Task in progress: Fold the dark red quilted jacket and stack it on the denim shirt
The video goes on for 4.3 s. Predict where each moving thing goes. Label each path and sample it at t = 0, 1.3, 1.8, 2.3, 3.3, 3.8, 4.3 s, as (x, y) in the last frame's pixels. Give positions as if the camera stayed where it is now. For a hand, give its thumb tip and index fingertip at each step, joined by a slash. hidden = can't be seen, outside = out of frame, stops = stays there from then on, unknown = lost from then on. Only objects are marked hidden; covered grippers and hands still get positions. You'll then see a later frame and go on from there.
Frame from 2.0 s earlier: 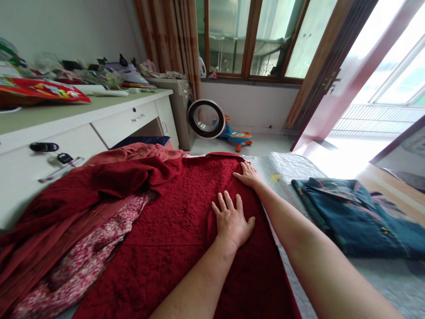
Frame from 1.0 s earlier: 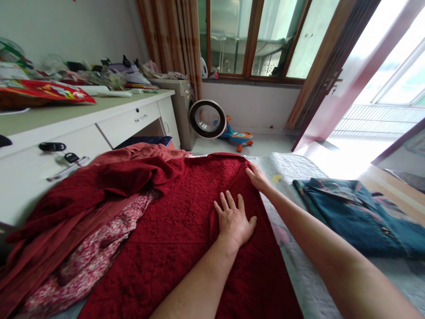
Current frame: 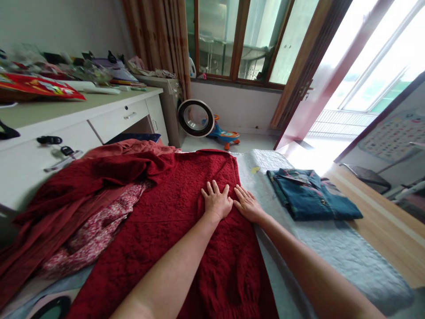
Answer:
dark red quilted jacket: (186, 217) (184, 234) (179, 239) (179, 240) (178, 241) (178, 244) (179, 246)
left hand: (229, 198)/(227, 185) (207, 223)/(207, 205) (207, 221)/(209, 218) (208, 253)/(212, 241) outside/(245, 311) (236, 299)/(239, 303) (243, 302)/(242, 310)

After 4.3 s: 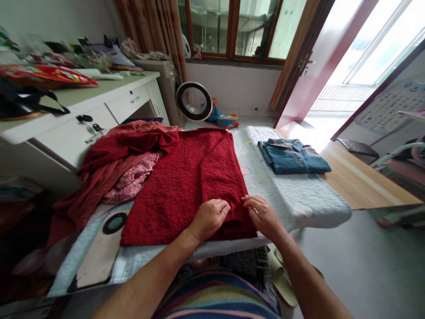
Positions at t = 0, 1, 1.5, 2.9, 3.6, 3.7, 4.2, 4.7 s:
left hand: (230, 207)/(230, 214) (222, 177)/(225, 173) (227, 173)/(222, 163) (234, 215)/(230, 193) (236, 214)/(231, 195) (235, 214)/(230, 196) (219, 217)/(220, 201) (216, 210)/(214, 191)
right hand: (249, 208)/(240, 208) (225, 178)/(227, 169) (224, 184)/(228, 171) (233, 207)/(231, 192) (222, 182)/(221, 173) stops

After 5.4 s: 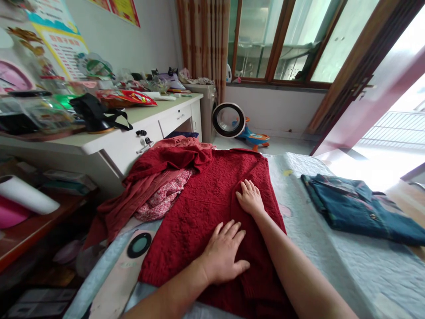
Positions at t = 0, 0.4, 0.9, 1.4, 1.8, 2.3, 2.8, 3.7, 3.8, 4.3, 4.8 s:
dark red quilted jacket: (218, 214) (216, 213) (216, 209) (217, 204) (218, 203) (219, 203) (219, 204) (219, 205) (218, 204) (218, 204) (217, 208)
left hand: (251, 260)/(248, 233) (247, 197)/(244, 185) unknown
right hand: (237, 192)/(241, 183) (252, 179)/(248, 175) (247, 177)/(252, 171) (250, 169)/(256, 164) (251, 165)/(258, 160) (253, 162)/(258, 161) (258, 164)/(255, 164) (257, 161)/(260, 157) (254, 166)/(256, 161) (247, 174)/(248, 168) (253, 166)/(257, 161)

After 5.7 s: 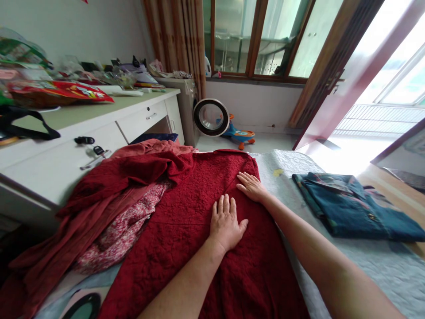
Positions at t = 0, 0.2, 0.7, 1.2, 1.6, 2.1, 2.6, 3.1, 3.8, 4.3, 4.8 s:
dark red quilted jacket: (203, 223) (203, 223) (203, 223) (200, 226) (201, 228) (201, 233) (200, 238) (202, 239) (199, 243) (201, 243) (199, 248)
left hand: (246, 219)/(233, 198) (246, 219)/(233, 198) (247, 219)/(233, 198) (246, 221)/(241, 205) (257, 235)/(244, 206) (250, 230)/(245, 208) (247, 232)/(241, 212) (262, 280)/(248, 238) (253, 267)/(247, 238) (256, 278)/(247, 243) (270, 311)/(255, 263)
right hand: (237, 185)/(236, 176) (238, 179)/(240, 171) (244, 172)/(249, 165) (248, 216)/(242, 200) (245, 202)/(248, 187) (250, 222)/(245, 204) (254, 229)/(255, 212) (255, 228)/(259, 212) (251, 264)/(247, 240) (263, 269)/(267, 241) (270, 273)/(266, 246)

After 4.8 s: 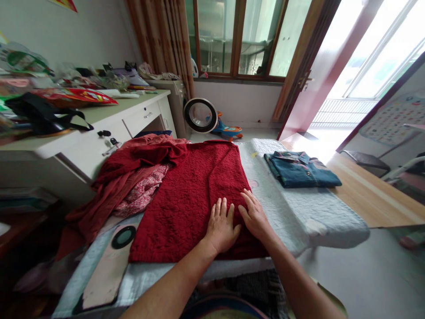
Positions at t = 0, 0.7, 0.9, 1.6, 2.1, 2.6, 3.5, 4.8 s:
left hand: (240, 225)/(233, 205) (235, 222)/(231, 202) (233, 218)/(225, 201) (234, 219)/(225, 202) (224, 194)/(222, 182) (224, 195)/(221, 182) (224, 195)/(218, 182) (223, 179)/(217, 173)
right hand: (240, 206)/(239, 194) (238, 216)/(238, 202) (242, 215)/(243, 202) (229, 196)/(230, 185) (231, 194)/(230, 184) (236, 191)/(241, 182) (226, 182)/(225, 176) (230, 181)/(233, 174)

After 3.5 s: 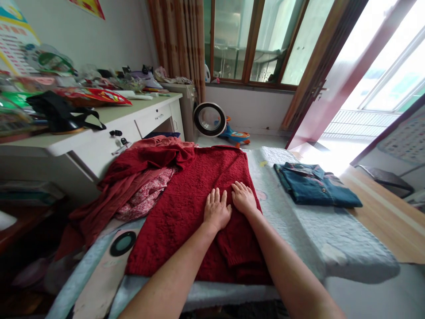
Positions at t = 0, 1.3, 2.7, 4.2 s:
left hand: (230, 206)/(225, 191) (230, 188)/(223, 181) (226, 188)/(221, 179) (226, 188)/(221, 179)
right hand: (233, 192)/(231, 185) (237, 190)/(240, 183) (232, 184)/(229, 177) (229, 184)/(228, 176)

